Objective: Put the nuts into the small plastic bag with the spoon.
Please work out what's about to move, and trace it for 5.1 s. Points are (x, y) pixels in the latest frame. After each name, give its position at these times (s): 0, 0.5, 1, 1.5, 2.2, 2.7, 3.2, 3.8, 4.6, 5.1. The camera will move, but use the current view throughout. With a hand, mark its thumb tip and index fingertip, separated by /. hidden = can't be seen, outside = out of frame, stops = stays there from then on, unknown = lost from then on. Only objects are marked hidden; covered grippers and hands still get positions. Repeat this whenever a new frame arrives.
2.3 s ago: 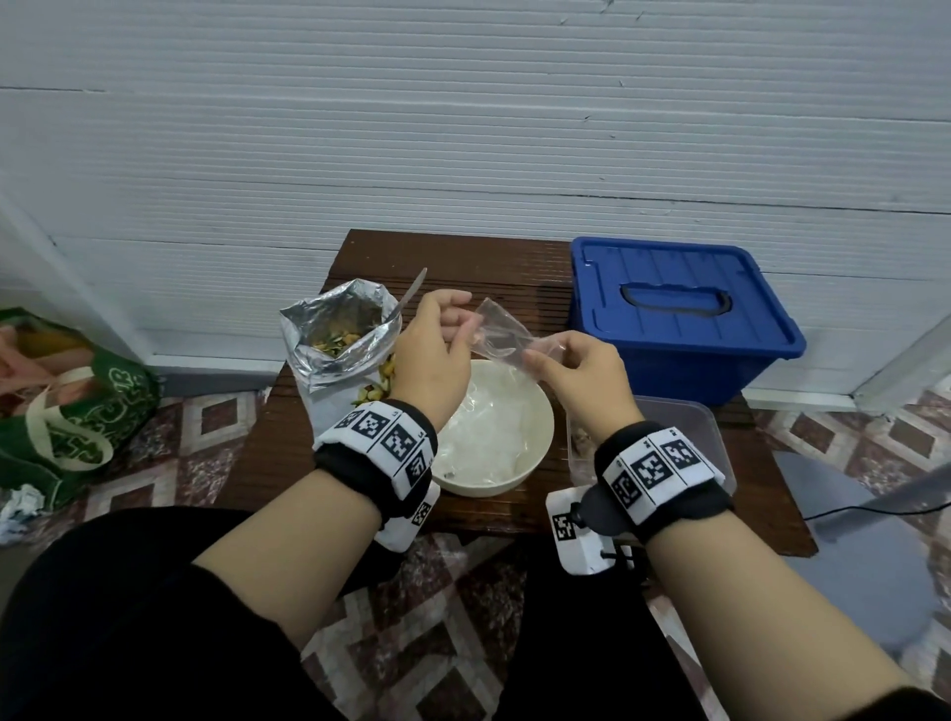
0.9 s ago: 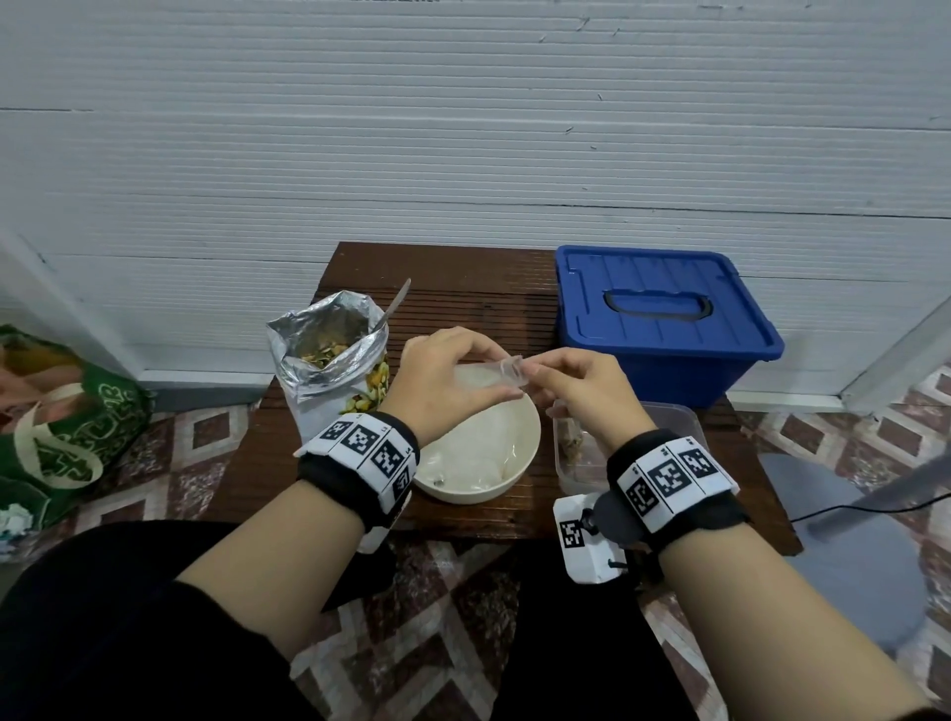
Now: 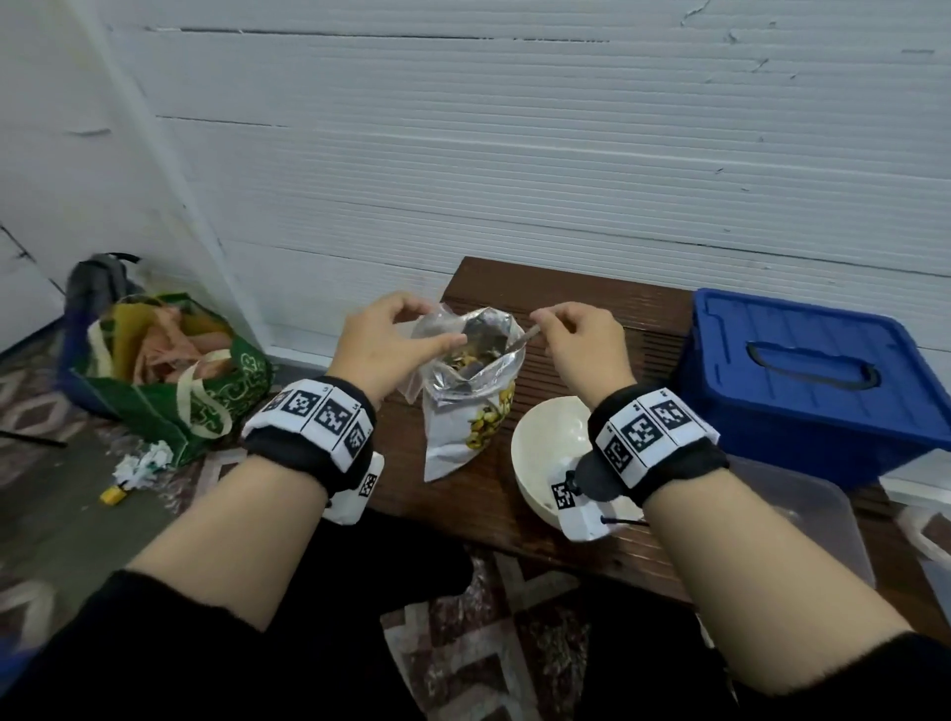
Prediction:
metal spoon: (523, 336) (507, 337) (529, 346) (538, 346) (534, 346) (540, 349) (541, 346) (568, 314) (543, 299) (512, 345)
small clear plastic bag: (426, 345) (434, 368) (440, 364) (444, 355) (447, 357) (452, 344) (449, 334) (462, 337) (442, 353) (441, 358)
left hand: (467, 344)/(438, 318) (476, 372)/(454, 338) (483, 369)/(460, 336) (481, 359)/(458, 329) (485, 353)/(459, 328) (488, 368)/(472, 333) (473, 361)/(455, 322) (494, 363)/(479, 323) (485, 365)/(471, 341) (482, 375)/(469, 341)
right hand: (538, 311)/(527, 324) (529, 309)/(517, 319) (550, 323)/(533, 335) (538, 345)/(533, 351) (547, 312)/(545, 331) (572, 309)/(555, 331) (600, 303)/(576, 322) (651, 270)/(619, 276) (588, 236)/(571, 254) (518, 317)/(515, 334)

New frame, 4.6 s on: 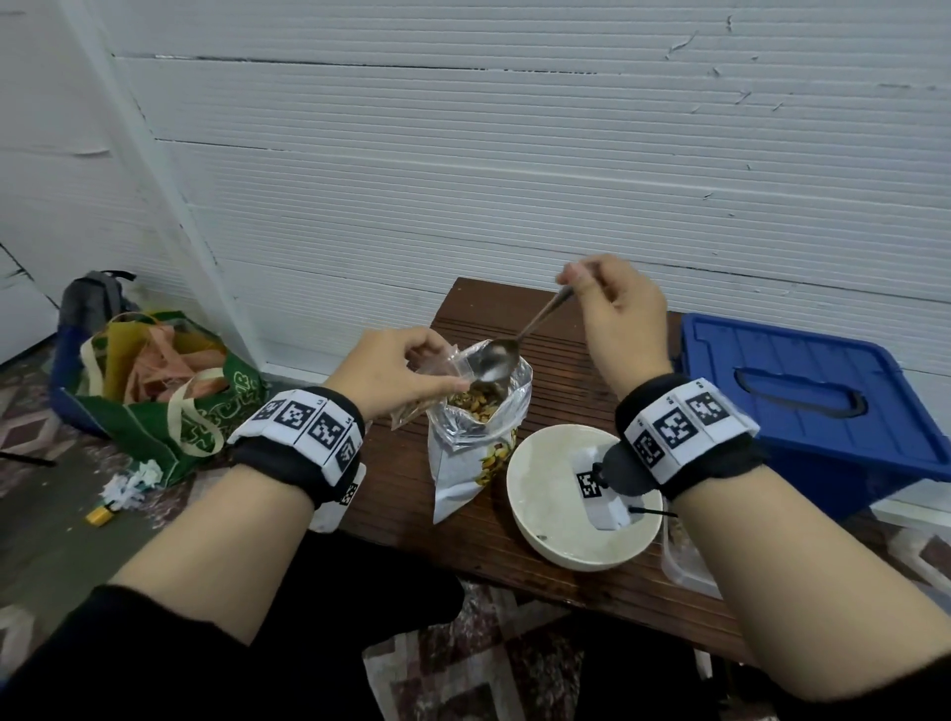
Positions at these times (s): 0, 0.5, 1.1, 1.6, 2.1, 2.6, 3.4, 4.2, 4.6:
metal spoon: (526, 329) (497, 373) (522, 374) (544, 340) (530, 337) (537, 310) (512, 364) (533, 353) (533, 330)
small clear plastic bag: (426, 381) (426, 386) (426, 373) (430, 374) (460, 369) (444, 373) (438, 375) (426, 368) (438, 364)
left hand: (470, 393)/(457, 368) (467, 403)/(455, 368) (460, 383)/(442, 356) (464, 396)/(448, 369) (494, 393)/(464, 371) (482, 370)/(455, 369) (470, 372)/(454, 361) (458, 372)/(443, 359) (474, 386)/(449, 372)
right hand: (570, 268)/(554, 285) (502, 346)/(500, 362) (566, 329)/(544, 351) (616, 286)/(590, 303) (580, 289)/(556, 308) (607, 252)/(585, 271) (517, 339)/(507, 353) (592, 298)/(569, 319) (601, 271)/(575, 294)

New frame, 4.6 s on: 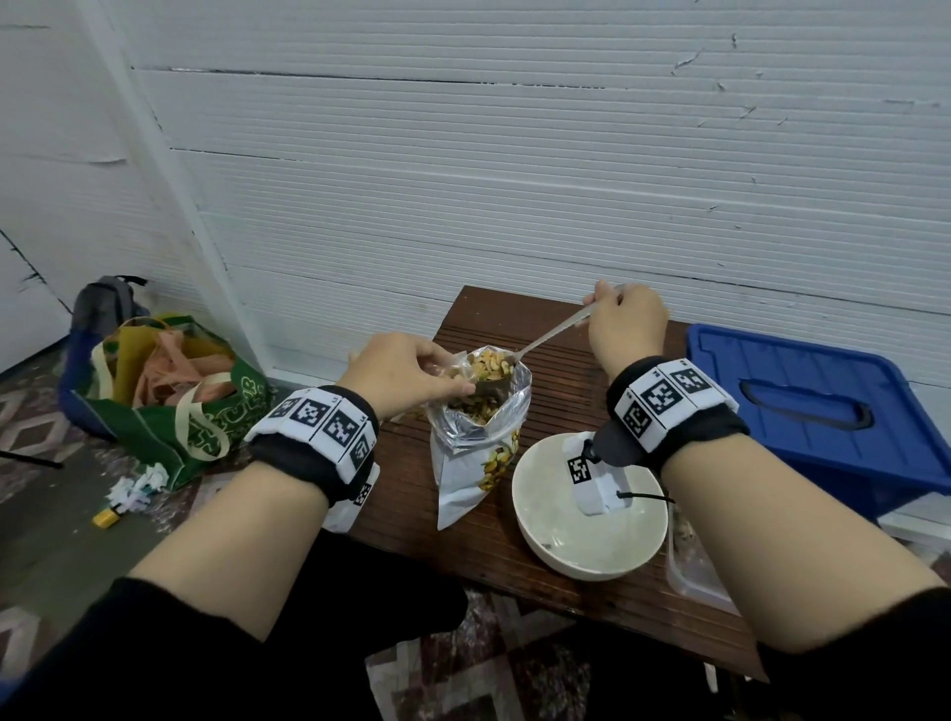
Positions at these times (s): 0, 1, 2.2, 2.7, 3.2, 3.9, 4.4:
metal spoon: (539, 339) (514, 324) (540, 359) stops
small clear plastic bag: (446, 372) (458, 369) (477, 354) (592, 372) (658, 432) (733, 518) (717, 534)
left hand: (480, 394)/(456, 380) (490, 384)/(462, 376) (496, 354)/(497, 327) (603, 397)/(583, 324) (661, 449)/(656, 409) (614, 458)/(609, 437) (600, 508)/(589, 472)
right hand: (607, 281)/(581, 304) (562, 267)/(545, 285) (545, 306)/(554, 316) (596, 331)/(604, 355) (641, 393)/(667, 404) (734, 482)/(751, 504) (708, 480)/(725, 498)

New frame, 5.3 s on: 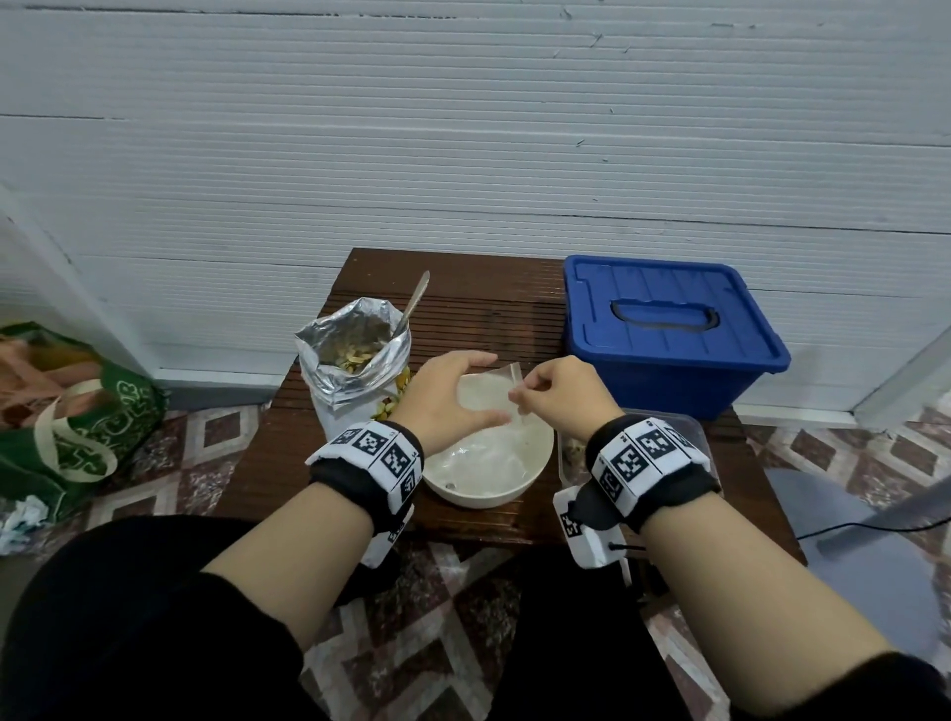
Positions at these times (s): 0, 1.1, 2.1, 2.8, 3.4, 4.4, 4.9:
metal spoon: (412, 303) (412, 303) (412, 303) (404, 313) (356, 342) (414, 300) (409, 287)
small clear plastic bag: (493, 391) (495, 384) (493, 366) (295, 311) (309, 348) (294, 332) (333, 329)
left hand: (511, 418)/(495, 365) (527, 403)/(501, 375) (507, 389)/(494, 352) (325, 314)/(299, 281) (337, 353)/(321, 321) (320, 346)/(304, 313) (364, 351)/(345, 320)
right hand: (506, 393)/(515, 412) (514, 379)/(515, 392) (532, 323)/(520, 343) (404, 279)/(419, 283) (369, 319)/(358, 324) (472, 241)/(453, 260) (462, 228)/(439, 250)

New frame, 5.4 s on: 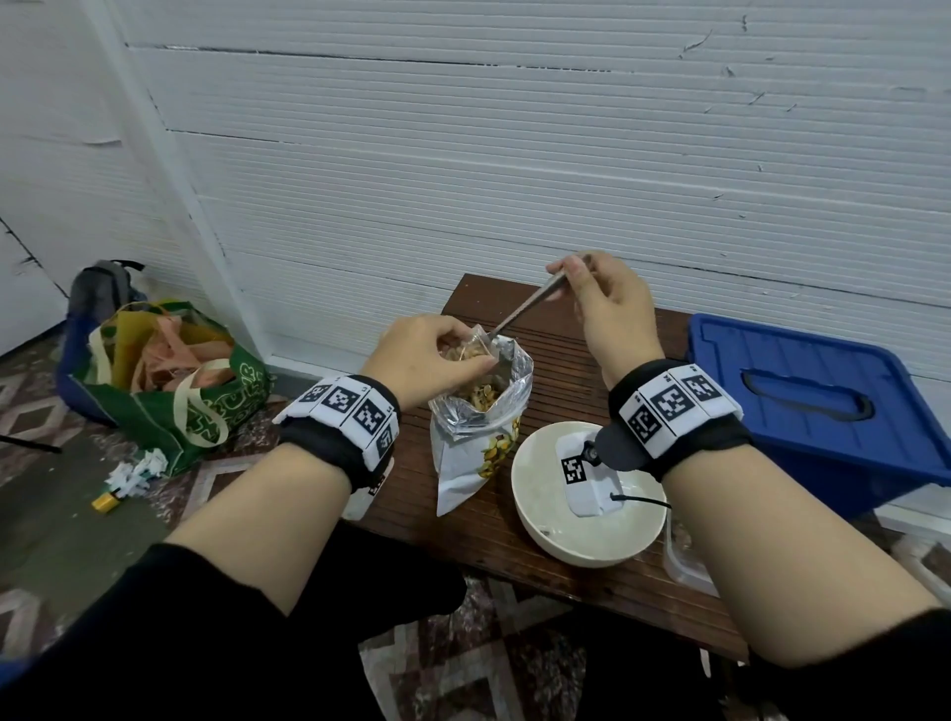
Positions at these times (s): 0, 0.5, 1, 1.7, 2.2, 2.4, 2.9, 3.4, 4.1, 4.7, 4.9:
metal spoon: (517, 312) (514, 340) (494, 383) (540, 356) (549, 332) (544, 331) (535, 330) (520, 310) (509, 339) (510, 366) (521, 360)
small clear plastic bag: (467, 354) (449, 363) (446, 364) (436, 356) (449, 362) (454, 361) (467, 360) (470, 350) (449, 359) (448, 365) (444, 365)
left hand: (496, 364)/(476, 352) (471, 362)/(460, 355) (473, 364)/(462, 357) (459, 360)/(446, 347) (473, 379)/(455, 363) (481, 380)/(463, 369) (495, 376)/(473, 356) (495, 352)/(473, 346) (467, 347)/(450, 340) stops
right hand: (571, 263)/(549, 273) (553, 290)/(533, 298) (510, 357)/(503, 364) (596, 312)/(571, 329) (628, 278)/(598, 293) (611, 282)/(582, 294) (593, 284)/(565, 300) (582, 257)/(556, 268) (540, 294)/(524, 300) (521, 335)/(513, 343) (547, 327)/(530, 346)

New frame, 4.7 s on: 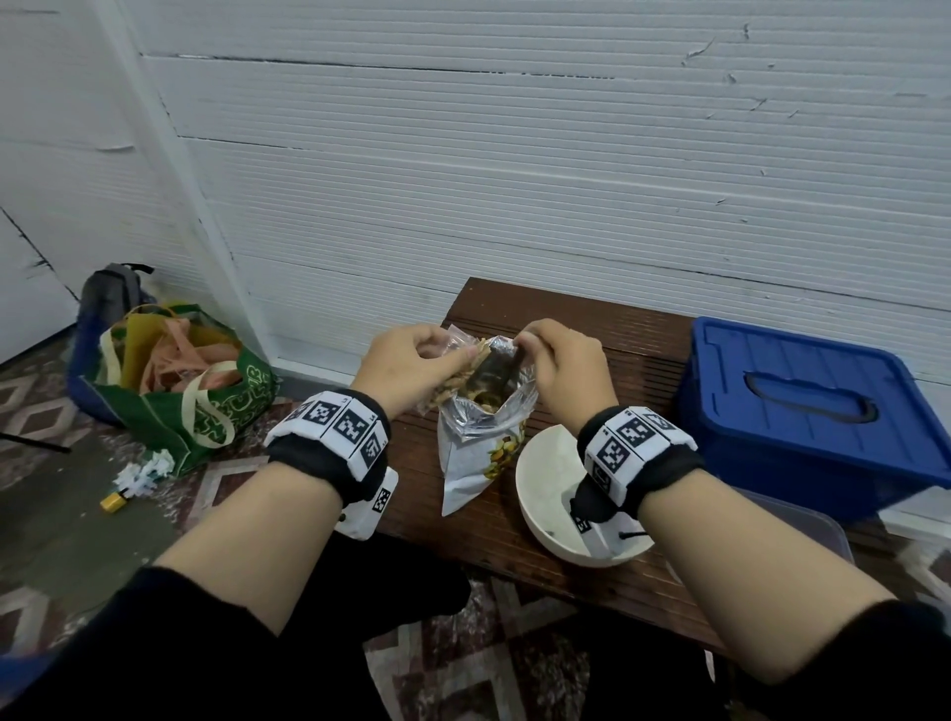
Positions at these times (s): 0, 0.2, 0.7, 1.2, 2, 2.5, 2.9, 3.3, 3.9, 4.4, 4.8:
metal spoon: (514, 366) (525, 360) (545, 342) (548, 320) (537, 298) (529, 355) (543, 365) stops
small clear plastic bag: (453, 366) (449, 365) (445, 360) (457, 355) (467, 350) (469, 336) (481, 324) (497, 347) (507, 353) (519, 344) (636, 351)
left hand: (477, 351)/(459, 347) (475, 350)/(455, 345) (462, 349)/(451, 347) (486, 361)/(461, 360) (487, 366)/(468, 350) (483, 343)/(478, 314) (495, 325)/(491, 295) (507, 355)/(507, 315) (506, 366)/(502, 342) (530, 345)/(512, 331) (616, 344)/(590, 311)
right hand: (525, 336)/(517, 344) (550, 329)/(534, 347) (611, 296)/(588, 308) (625, 266)/(597, 280) (612, 244)/(590, 254) (549, 320)/(542, 339) (548, 313)/(552, 325) (523, 304)/(528, 330) (508, 316)/(521, 335) (511, 317)/(532, 327) (649, 303)/(661, 319)

